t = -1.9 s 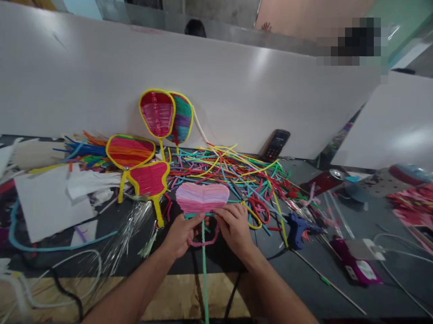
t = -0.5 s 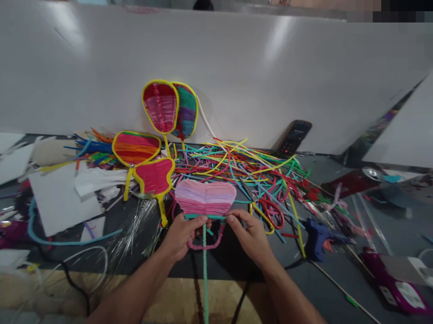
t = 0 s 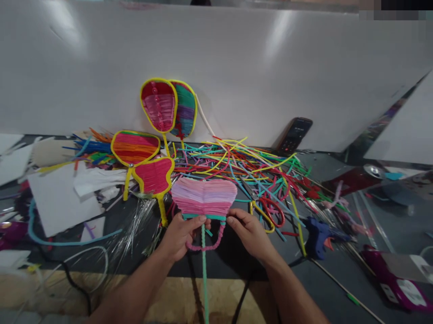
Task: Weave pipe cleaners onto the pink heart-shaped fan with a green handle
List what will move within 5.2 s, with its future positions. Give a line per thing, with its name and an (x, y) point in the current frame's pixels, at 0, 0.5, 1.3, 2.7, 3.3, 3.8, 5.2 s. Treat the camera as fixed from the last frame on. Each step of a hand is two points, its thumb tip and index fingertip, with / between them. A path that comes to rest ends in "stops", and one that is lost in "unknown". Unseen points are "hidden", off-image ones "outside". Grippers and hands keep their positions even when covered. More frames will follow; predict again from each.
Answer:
right hand: (227, 218)/(221, 218) (228, 220)/(219, 222) (225, 223)/(215, 220) (224, 215)/(223, 218) (225, 213)/(222, 209) (225, 212)/(220, 207) (286, 157)/(289, 152)

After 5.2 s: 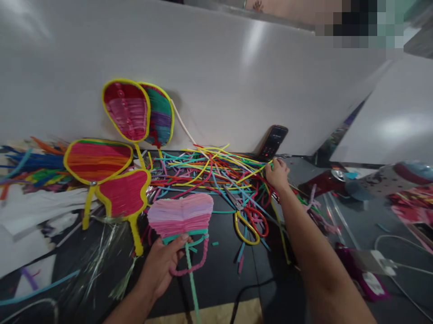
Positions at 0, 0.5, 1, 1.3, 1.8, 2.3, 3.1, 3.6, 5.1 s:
pink heart-shaped fan with green handle: (183, 224) (182, 228) (186, 230) (193, 232) (194, 231) (201, 231) (205, 226) (206, 229) (190, 230)
left hand: (188, 234)/(186, 233) (188, 236)/(187, 237) (191, 241)/(191, 238) (194, 243)/(196, 240) (195, 245)/(196, 236) (193, 243)/(196, 234) (186, 235)/(185, 244) (191, 239)/(190, 244) (192, 241)/(195, 236)
right hand: (267, 164)/(270, 159) (229, 235)/(222, 218) (213, 240)/(207, 232) (209, 244)/(204, 237) (210, 243)/(204, 234) (210, 247)/(209, 240) (211, 244)/(212, 240) (212, 243)/(211, 238) (211, 241)/(212, 251)

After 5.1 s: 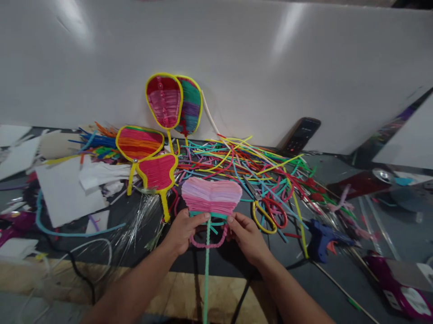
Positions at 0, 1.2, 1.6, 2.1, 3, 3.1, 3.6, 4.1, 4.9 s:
pink heart-shaped fan with green handle: (210, 205) (219, 220) (213, 226) (222, 218) (146, 195) (147, 197) (185, 201) (214, 202) (212, 203)
left hand: (212, 214)/(214, 212) (221, 222)/(223, 214) (204, 205)/(206, 200) (211, 217)/(213, 210) (142, 202)/(143, 199) (144, 205)/(146, 201) (181, 204)/(183, 205) (213, 211)/(215, 204) (213, 213)/(214, 208)
right hand: (229, 217)/(228, 226) (247, 204)/(239, 201) (240, 208)/(232, 204) (248, 203)/(240, 200) (232, 220)/(227, 223) (213, 214)/(210, 215) (228, 202)/(222, 198) (229, 219)/(225, 218) (230, 219)/(225, 217)

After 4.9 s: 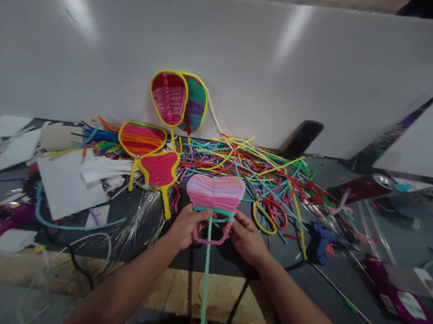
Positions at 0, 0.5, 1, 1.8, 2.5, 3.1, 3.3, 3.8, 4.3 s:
pink heart-shaped fan with green handle: (214, 202) (220, 205) (222, 207) (222, 208) (231, 203) (229, 204) (228, 204) (221, 196) (221, 198)
left hand: (215, 211)/(215, 206) (218, 215)/(217, 206) (219, 216)/(219, 206) (220, 216)/(221, 208) (209, 202)/(208, 209) (212, 207)/(210, 216) (213, 207)/(211, 217) (206, 199)/(201, 207) (210, 203)/(210, 201)
right hand: (232, 218)/(226, 215) (229, 219)/(228, 216) (227, 219)/(227, 217) (228, 220)/(227, 216) (236, 215)/(236, 215) (234, 216)/(234, 212) (233, 216)/(233, 211) (235, 218)/(229, 213) (231, 218)/(227, 210)

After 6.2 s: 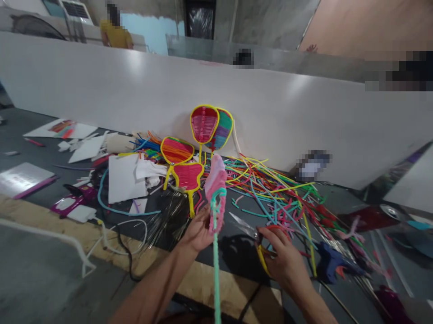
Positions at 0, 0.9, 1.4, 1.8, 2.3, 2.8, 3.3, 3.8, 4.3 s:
pink heart-shaped fan with green handle: (216, 186) (237, 204) (210, 188) (216, 189) (221, 194) (222, 196) (226, 199) (226, 198) (227, 187)
scissors with yellow and red handles: (258, 238) (251, 239) (255, 230) (261, 234) (262, 236) (267, 238) (269, 236) (268, 237) (277, 226)
left hand: (214, 206)/(214, 205) (225, 233)/(223, 225) (207, 206)/(203, 206) (208, 205)/(206, 204) (214, 210)/(210, 207) (213, 207)/(211, 205) (217, 207)/(214, 208) (217, 205)/(214, 205) (221, 194)/(218, 195)
right hand: (268, 249)/(256, 230) (257, 241)/(245, 227) (258, 236)/(254, 222) (257, 235)/(257, 221) (255, 236)/(254, 221) (266, 237)/(260, 226) (264, 237)/(264, 224) (265, 240)/(267, 232) (259, 210)/(260, 201)

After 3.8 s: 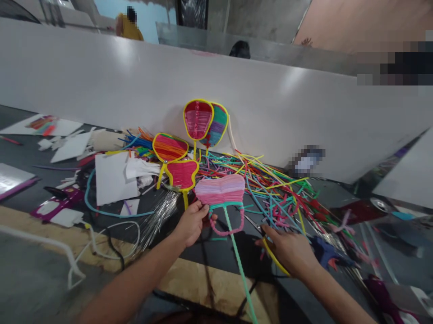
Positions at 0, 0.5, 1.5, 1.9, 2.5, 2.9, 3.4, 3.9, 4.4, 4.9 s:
pink heart-shaped fan with green handle: (221, 197) (223, 186) (210, 185) (208, 189) (208, 188) (214, 186) (234, 194) (233, 195) (233, 195) (231, 201)
scissors with yellow and red handles: (265, 236) (274, 228) stops
left hand: (213, 204)/(209, 204) (216, 193)/(213, 194) (214, 191)/(215, 185) (213, 189)/(215, 183) (210, 189)/(217, 188) (204, 184)/(213, 187) (218, 198)/(218, 203) (220, 199)/(218, 205) (218, 201)/(216, 205) (223, 207)/(221, 207)
right hand: (261, 237)/(263, 229) (255, 209)/(256, 199) (230, 193)/(227, 190) (227, 199)/(225, 196) (226, 195)/(225, 199) (229, 192)/(227, 199) (245, 205)/(241, 210) (242, 206)/(238, 211) (244, 208)/(239, 212) (243, 211)/(237, 209)

